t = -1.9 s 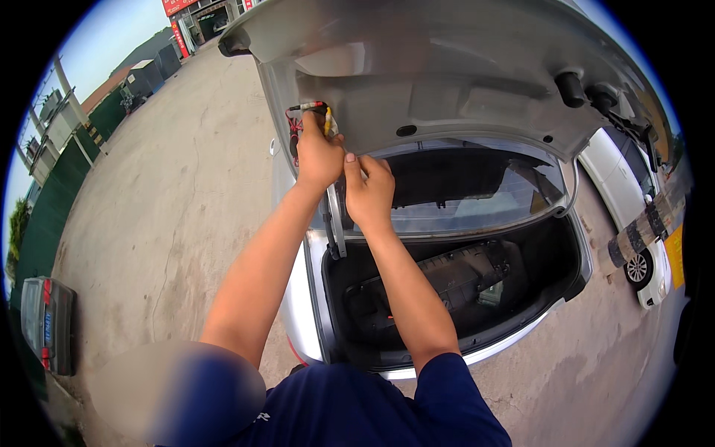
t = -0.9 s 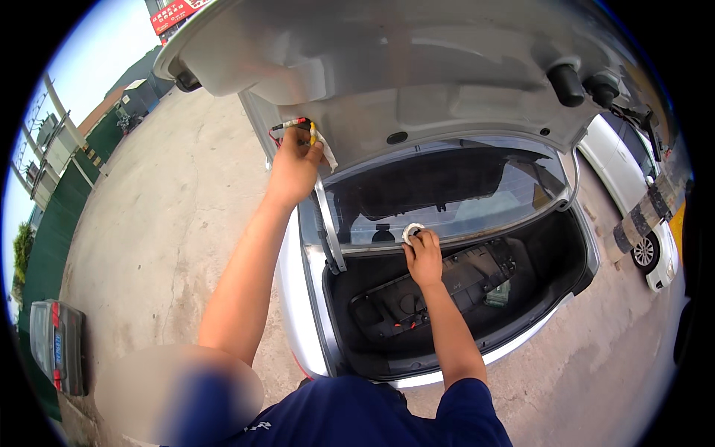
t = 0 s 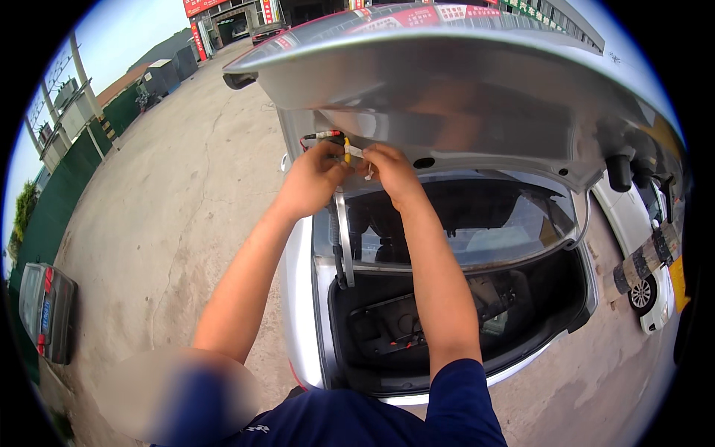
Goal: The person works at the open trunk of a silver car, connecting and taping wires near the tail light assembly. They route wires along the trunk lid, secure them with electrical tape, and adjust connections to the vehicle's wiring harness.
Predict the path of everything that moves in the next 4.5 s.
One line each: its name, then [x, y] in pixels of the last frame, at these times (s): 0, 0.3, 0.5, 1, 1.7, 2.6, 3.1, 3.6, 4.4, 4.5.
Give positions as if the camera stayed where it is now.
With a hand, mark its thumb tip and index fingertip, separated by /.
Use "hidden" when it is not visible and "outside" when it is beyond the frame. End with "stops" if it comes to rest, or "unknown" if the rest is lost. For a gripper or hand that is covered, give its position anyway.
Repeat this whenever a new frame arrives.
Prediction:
wire harness with red and yellow connectors and black rubber boot: [334, 144] [335, 143] [336, 145] [336, 145] [355, 160] [350, 154] [359, 156] [359, 159] [360, 153] [362, 153]
left hand: [341, 166]/[342, 154] [339, 162]/[347, 157] [339, 169]/[344, 155] [340, 178]/[348, 152] [336, 156]/[347, 149] [334, 151]/[354, 145] [338, 149]/[368, 146] [343, 148]/[373, 134] stops
right hand: [365, 148]/[358, 158] [354, 152]/[345, 157] [353, 156]/[346, 161] [353, 145]/[355, 160] [355, 162]/[355, 156] [352, 155]/[366, 143] [353, 159]/[368, 140] [356, 161]/[371, 146] [364, 153]/[364, 152] [370, 154]/[367, 153]

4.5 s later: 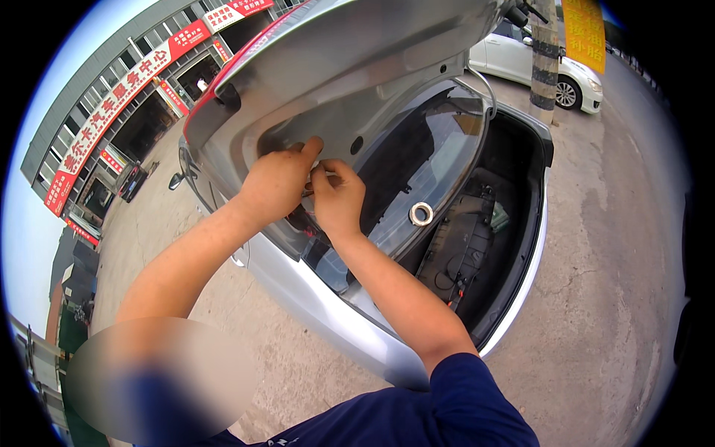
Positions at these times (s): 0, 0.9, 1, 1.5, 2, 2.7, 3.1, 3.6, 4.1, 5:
wire harness with red and yellow connectors and black rubber boot: [312, 173] [313, 174] [313, 179] [327, 182] [329, 175] [310, 181] [314, 179] [311, 182] [317, 180] [320, 184]
left hand: [291, 181]/[310, 152] [290, 180]/[314, 149] [291, 182]/[314, 151] [309, 188]/[320, 172] [310, 185]/[316, 174] [295, 186]/[308, 163] [294, 188]/[304, 164] [292, 185]/[307, 157] [293, 187]/[311, 151] [296, 192]/[316, 164]
right hand: [318, 169]/[314, 172] [319, 166]/[314, 174] [319, 165]/[312, 175] [323, 162]/[317, 172] [329, 174]/[330, 171] [317, 184]/[310, 180] [316, 189]/[316, 174] [318, 178]/[320, 172] [316, 183]/[320, 172] [312, 161]/[313, 174]

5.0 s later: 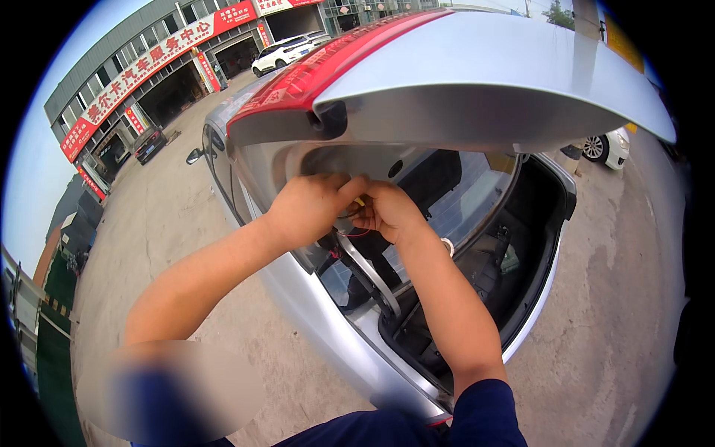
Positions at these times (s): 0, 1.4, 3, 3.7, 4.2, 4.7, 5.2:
wire harness with red and yellow connectors and black rubber boot: [357, 203] [332, 193] [324, 194] [326, 189] [327, 190] [334, 190] [323, 205]
left hand: [331, 207]/[359, 184] [325, 218]/[306, 203] [323, 201]/[313, 203] [325, 204]/[312, 199] [333, 208]/[328, 217] [329, 195]/[324, 200] [316, 233]/[283, 220]
right hand: [354, 177]/[351, 191] [356, 182]/[354, 191] [326, 186]/[336, 192] [339, 203]/[348, 199] stops

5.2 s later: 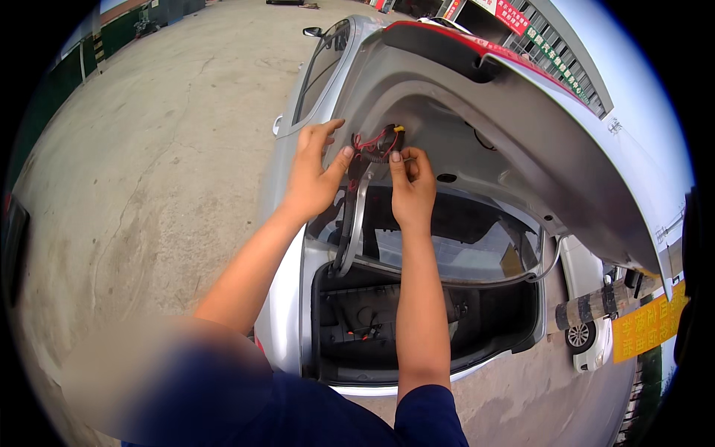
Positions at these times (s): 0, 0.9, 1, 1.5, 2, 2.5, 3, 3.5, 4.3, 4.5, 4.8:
wire harness with red and yellow connectors and black rubber boot: [381, 144] [400, 140] [400, 142] [388, 138] [388, 137] [389, 140] [391, 141] [392, 144] stops
left hand: [359, 154]/[347, 123] [394, 141]/[384, 137] [395, 139]/[383, 137] [381, 147]/[388, 127] [375, 142]/[381, 133] [366, 144]/[384, 133] [374, 152]/[395, 136] [383, 135]/[393, 131] [386, 132]/[388, 125] [394, 131]/[396, 128] [389, 141]/[394, 133]

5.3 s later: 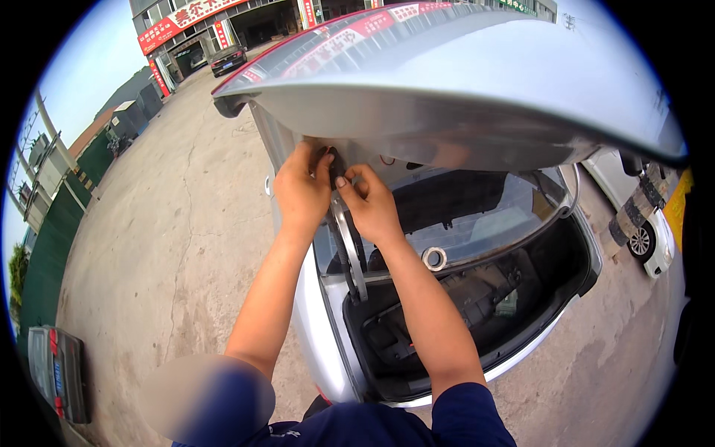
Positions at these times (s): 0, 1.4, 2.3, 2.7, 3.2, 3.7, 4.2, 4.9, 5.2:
wire harness with red and yellow connectors and black rubber boot: [335, 164] [325, 161] [324, 170] [325, 169] [324, 170] [330, 170] [328, 168] [322, 153] [320, 159]
left hand: [327, 158]/[324, 151] [317, 174]/[314, 169] [308, 178]/[301, 161] [310, 178]/[305, 172] [308, 179]/[305, 172] [316, 169]/[312, 157] [307, 169]/[307, 152] [308, 165]/[298, 157] [303, 168]/[297, 163]
right hand: [340, 182]/[349, 183] [336, 178]/[345, 178] [334, 185]/[345, 184] [336, 186]/[343, 181] [339, 184]/[345, 181] [338, 184]/[343, 181] [333, 187]/[342, 175] [320, 158]/[338, 154] [310, 170]/[337, 150]

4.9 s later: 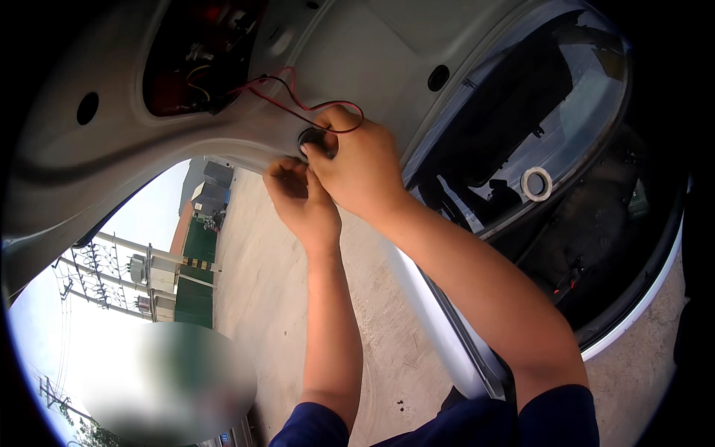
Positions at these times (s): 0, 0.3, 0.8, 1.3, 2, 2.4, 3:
wire harness with red and yellow connectors and black rubber boot: [314, 142] [321, 148] [337, 134] [359, 139] [324, 136] [326, 143] [341, 133]
silver trunk lid: [285, 61] [285, 61] [285, 61] [272, 47] [285, 23] [290, 19] [294, 17]
left hand: [313, 163]/[298, 162] [316, 167]/[307, 166] [335, 161]/[321, 154] [277, 150]/[283, 133] [318, 149]/[278, 137] [335, 151]/[276, 139] [339, 144]/[283, 141]
right hand: [312, 150]/[326, 133] [316, 167]/[326, 128] [336, 135]/[352, 108] [347, 129]/[360, 113] [352, 139]/[347, 113] [340, 127]/[339, 113] [355, 118]/[374, 119]

